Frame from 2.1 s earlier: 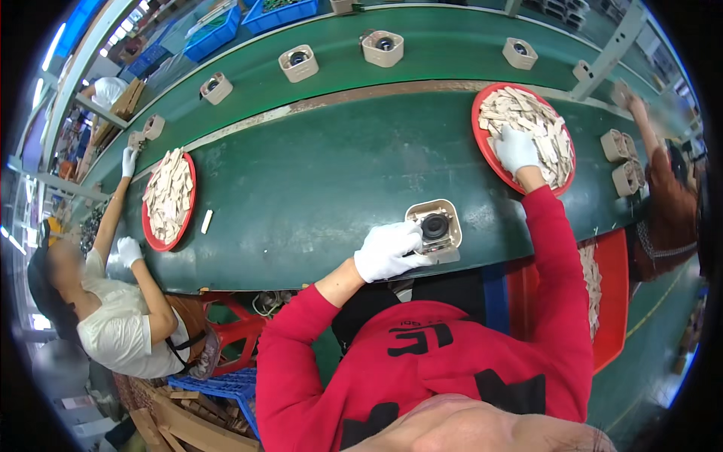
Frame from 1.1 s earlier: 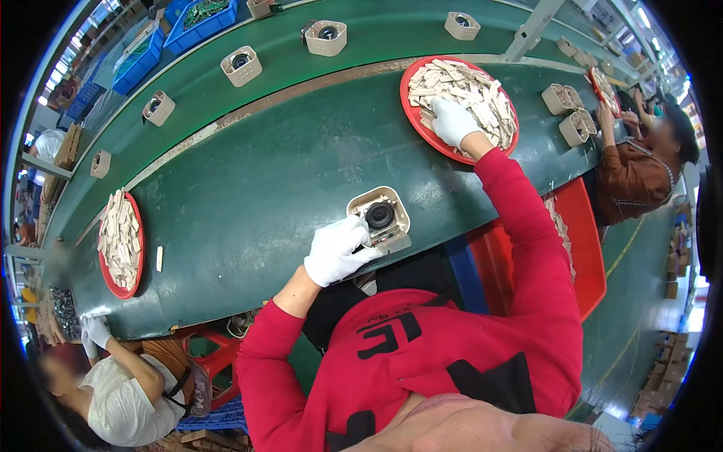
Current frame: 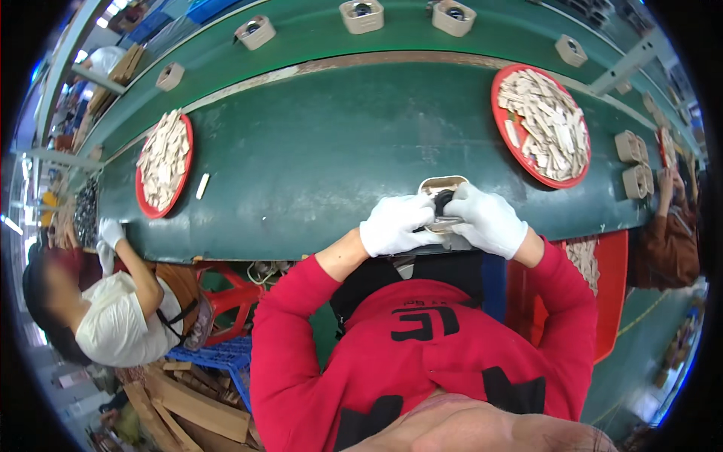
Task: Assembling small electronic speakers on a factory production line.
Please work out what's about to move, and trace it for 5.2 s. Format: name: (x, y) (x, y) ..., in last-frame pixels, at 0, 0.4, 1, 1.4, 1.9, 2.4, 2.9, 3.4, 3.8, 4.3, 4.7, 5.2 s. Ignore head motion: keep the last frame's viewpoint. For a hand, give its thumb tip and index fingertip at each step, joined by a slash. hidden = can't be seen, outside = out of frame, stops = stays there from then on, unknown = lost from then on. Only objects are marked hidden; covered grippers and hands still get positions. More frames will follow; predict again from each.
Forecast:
beige speaker housing: (444, 202) (443, 200) (447, 204) (437, 185) (297, 29) (429, 11) stops
beige speaker housing: hidden hidden outside outside outside outside (442, 117) (434, 184) (427, 183) (435, 182) (430, 193) (431, 193)
metal tweezers: (447, 219) (448, 217) (458, 219) (479, 211) (498, 212) (503, 214) (505, 210) (467, 212) (440, 214) (441, 153) (443, 174) (439, 177)
small green circuit board: hidden hidden (351, 16) (351, 16) (351, 16) (389, 99) (412, 165) (382, 196) (385, 206) (389, 219) (375, 197) (421, 222)
left hand: (441, 242)/(424, 224) (437, 236)/(438, 215) (435, 239)/(446, 227) (426, 219)/(434, 208) (289, 71)/(288, 65) (363, 31)/(367, 27) (388, 164)/(397, 161) (384, 219)/(369, 178) (388, 198)/(384, 161) (381, 216)/(386, 185) (369, 198)/(371, 186) (411, 234)/(416, 220)
right hand: (454, 227)/(451, 219) (459, 219)/(457, 214) (470, 242)/(461, 230) (496, 208)/(491, 204) (486, 206)/(483, 202) (487, 209)/(488, 207) (489, 202)/(485, 202) (474, 210)/(468, 196) (450, 229)/(438, 196) (447, 165)/(434, 149) (447, 184)/(436, 162) (443, 187)/(436, 167)

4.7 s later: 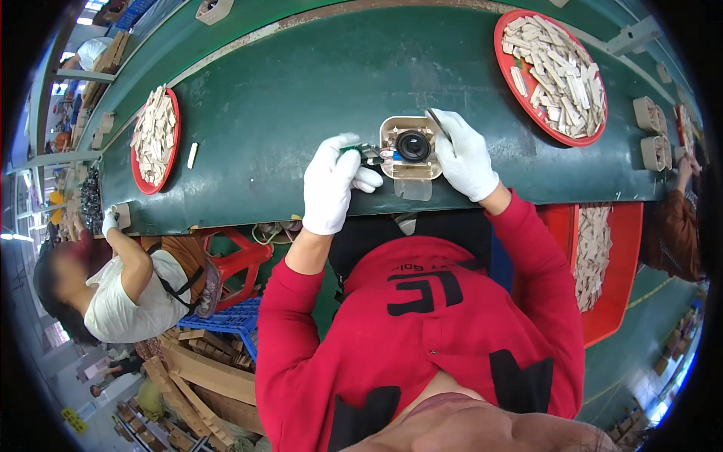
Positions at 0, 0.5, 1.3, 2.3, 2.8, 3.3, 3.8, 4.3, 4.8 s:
beige speaker housing: (411, 147) (417, 146) (414, 151) (418, 144) (418, 161) (412, 159) (410, 164) (428, 150) (428, 153)
metal tweezers: (438, 124) (434, 127) (429, 139) (431, 135) (432, 128) (435, 130) (444, 137) (470, 118) (466, 105)
small green circuit board: (361, 153) (412, 178) (417, 181) hidden hidden hidden hidden hidden hidden
left hand: (354, 154)/(357, 141) (403, 192)/(407, 176) (397, 187)/(397, 179) (405, 187)/(408, 180) (407, 192)/(408, 178) (411, 195)/(408, 179) (408, 205)/(391, 190) (430, 199)/(412, 182) (432, 197)/(415, 182)
right hand: (443, 136)/(430, 112) (438, 139)/(429, 117) (438, 147)/(424, 125) (436, 145)/(425, 124) (435, 139)/(424, 121) (438, 140)/(423, 124) (445, 136)/(431, 120) (461, 110)/(440, 137) (447, 114)/(433, 129)

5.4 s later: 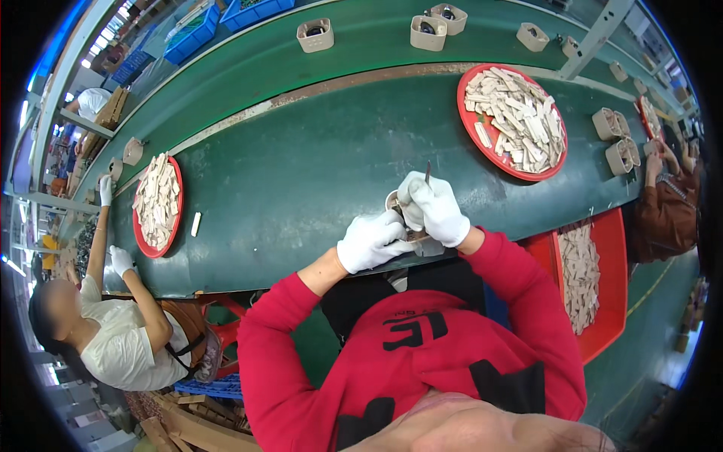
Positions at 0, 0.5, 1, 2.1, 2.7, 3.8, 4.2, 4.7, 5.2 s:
beige speaker housing: (409, 215) (438, 218) (383, 217) (375, 176) (391, 190) (427, 184) (381, 97) (373, 30) (373, 30)
beige speaker housing: hidden hidden hidden hidden (276, 51) (276, 51) (276, 51) (316, 49) (358, 105)
metal tweezers: (427, 181) (459, 154) hidden (432, 224) hidden (483, 211) (482, 214) (488, 216) (496, 206)
left hand: (414, 248)/(395, 240) (409, 243)/(396, 240) (414, 240)/(396, 234) (409, 254)/(397, 240) (412, 247)/(399, 231) (409, 238)/(415, 226) (393, 135)/(399, 121) (335, 59)/(324, 49) (361, 143)/(361, 137)
right hand: (411, 180)/(405, 204) (436, 160)/(430, 171) (477, 127)/(490, 133) (428, 227)/(423, 222) (429, 226)/(428, 222) (497, 205)/(483, 198) (477, 206)/(469, 199) (472, 203)/(466, 204) (478, 197)/(470, 190)

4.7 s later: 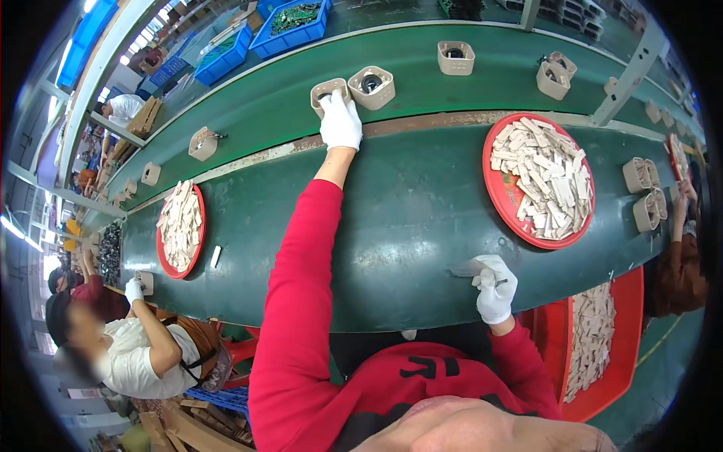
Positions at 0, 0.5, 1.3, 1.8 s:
beige speaker housing: (330, 97) (359, 185) (374, 307) (381, 308)
metal tweezers: (497, 282) (507, 271) (416, 310) hidden
left hand: (353, 102)/(342, 91) (374, 200)/(375, 193) (380, 293)/(366, 263) (376, 291)/(370, 253)
right hand: (482, 269)/(476, 268) (489, 262)/(483, 251) (429, 311)/(420, 294) (421, 267)/(413, 241)

